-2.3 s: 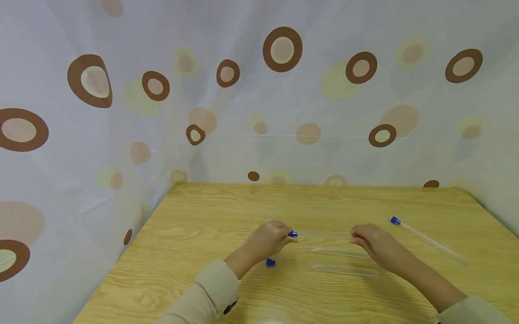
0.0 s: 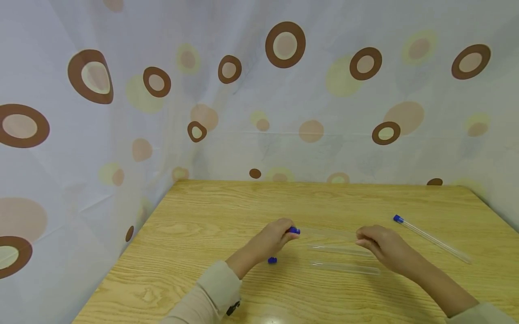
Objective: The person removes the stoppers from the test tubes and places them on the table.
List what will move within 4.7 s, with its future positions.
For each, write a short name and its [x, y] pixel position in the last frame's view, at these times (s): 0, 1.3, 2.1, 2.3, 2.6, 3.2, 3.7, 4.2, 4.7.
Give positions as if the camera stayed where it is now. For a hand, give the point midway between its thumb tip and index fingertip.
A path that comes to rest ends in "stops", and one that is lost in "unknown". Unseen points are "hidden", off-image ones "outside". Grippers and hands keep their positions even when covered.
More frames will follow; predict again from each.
blue stopper: [294, 230] [292, 232] [290, 226] [289, 226] [289, 226] [286, 223] [284, 224] stops
left hand: [300, 234] [299, 233] [297, 227] [297, 226] [296, 226] [293, 224] [291, 224] stops
right hand: [360, 241] [353, 238] [352, 234] [351, 233] [352, 234] [354, 234] stops

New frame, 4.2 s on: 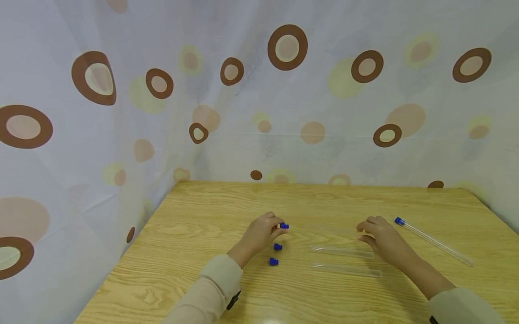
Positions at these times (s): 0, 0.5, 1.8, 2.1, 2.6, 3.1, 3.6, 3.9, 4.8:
blue stopper: [284, 226] [282, 227] [279, 233] stops
clear test tube: [336, 230] [336, 230] [337, 236] [335, 237] [336, 237] [336, 237] [336, 236] [336, 236] [342, 239]
left hand: [291, 226] [289, 227] [285, 232] [284, 234] [284, 234] [285, 235] [283, 236] [283, 236] [285, 227]

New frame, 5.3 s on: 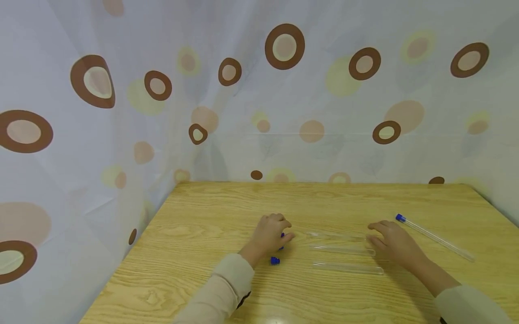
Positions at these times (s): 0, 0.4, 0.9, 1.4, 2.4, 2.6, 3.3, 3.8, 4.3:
left hand: [298, 228] [310, 230] [324, 230] [334, 232] [348, 234] [352, 236] [361, 240] [365, 242] [368, 241]
right hand: [369, 231] [378, 232] [390, 232] [405, 229] [434, 234] [437, 234] [443, 238] stops

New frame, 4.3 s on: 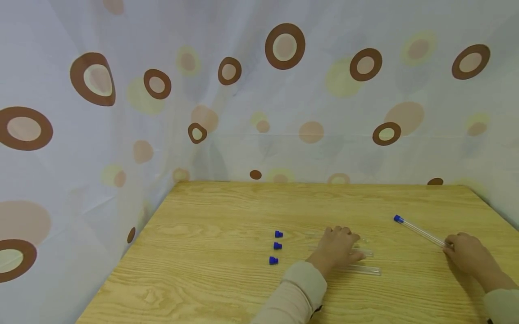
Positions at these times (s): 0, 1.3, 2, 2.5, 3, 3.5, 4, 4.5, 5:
blue stopper: [398, 219] [393, 222] [382, 227] [374, 228] [368, 230] [362, 234] [356, 237] [348, 239] [345, 240]
clear test tube: [435, 240] [424, 250] [415, 253] [404, 254] [401, 251] [397, 254] [391, 255] [384, 256] [377, 259]
left hand: [365, 243] [364, 246] [367, 242] [364, 241] [363, 241] [363, 238] [360, 236] [356, 236] [348, 236]
right hand: [444, 244] [439, 247] [430, 247] [423, 248] [417, 249] [412, 250] [405, 251] [396, 250] [394, 250]

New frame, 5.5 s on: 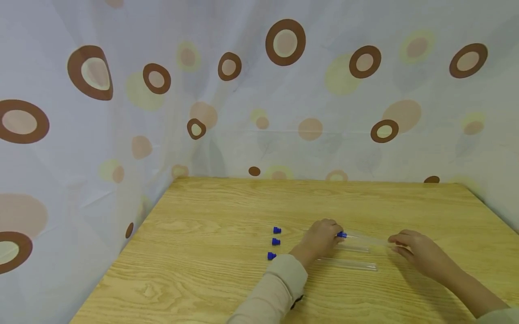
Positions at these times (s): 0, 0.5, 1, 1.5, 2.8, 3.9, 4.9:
blue stopper: [341, 234] [338, 232] [335, 230] [329, 232] [313, 234] [298, 231] [296, 233]
clear test tube: [379, 241] [376, 238] [373, 236] [367, 236] [350, 239] [335, 236] [333, 237]
left hand: [345, 232] [343, 229] [340, 229] [333, 230] [319, 233] [304, 229] [302, 234]
right hand: [391, 244] [389, 238] [389, 236] [382, 238] [367, 243] [353, 241] [350, 237]

